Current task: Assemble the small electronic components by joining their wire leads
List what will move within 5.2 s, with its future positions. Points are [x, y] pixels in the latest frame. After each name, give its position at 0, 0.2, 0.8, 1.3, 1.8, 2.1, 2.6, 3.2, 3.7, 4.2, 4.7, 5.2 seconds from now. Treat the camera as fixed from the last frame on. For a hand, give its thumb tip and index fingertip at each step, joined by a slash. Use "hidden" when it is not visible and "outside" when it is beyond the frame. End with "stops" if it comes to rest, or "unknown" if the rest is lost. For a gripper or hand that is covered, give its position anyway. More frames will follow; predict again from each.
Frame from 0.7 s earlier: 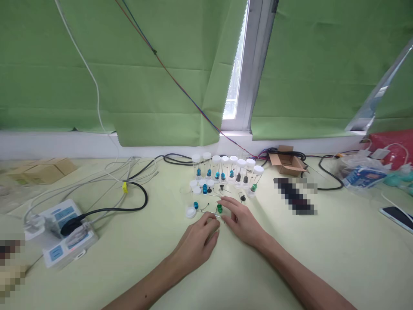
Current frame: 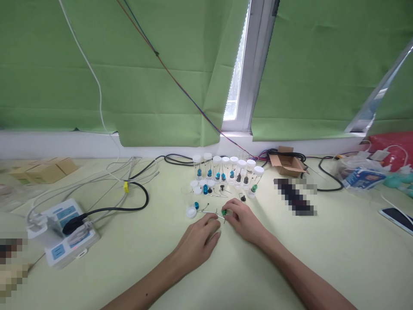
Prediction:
green round component: [224, 212] [224, 212] [223, 208] [216, 225] [214, 226] [215, 228] [215, 225] stops
left hand: [216, 232]/[221, 234] [216, 232]/[221, 233] [215, 229]/[218, 216] [216, 226]/[220, 227] [215, 228]/[218, 229] [216, 230]/[217, 232] [214, 227]/[221, 225] [206, 220]/[207, 209] [205, 220]/[208, 213] [204, 219]/[207, 214] [205, 219]/[209, 216] [207, 218]/[213, 215]
right hand: [227, 215]/[222, 213] [227, 214]/[223, 214] [226, 212]/[223, 210] [218, 227]/[216, 226] [219, 223]/[218, 224] [224, 217]/[221, 219] [227, 217]/[223, 217] [227, 216]/[223, 217] [227, 217]/[223, 218] stops

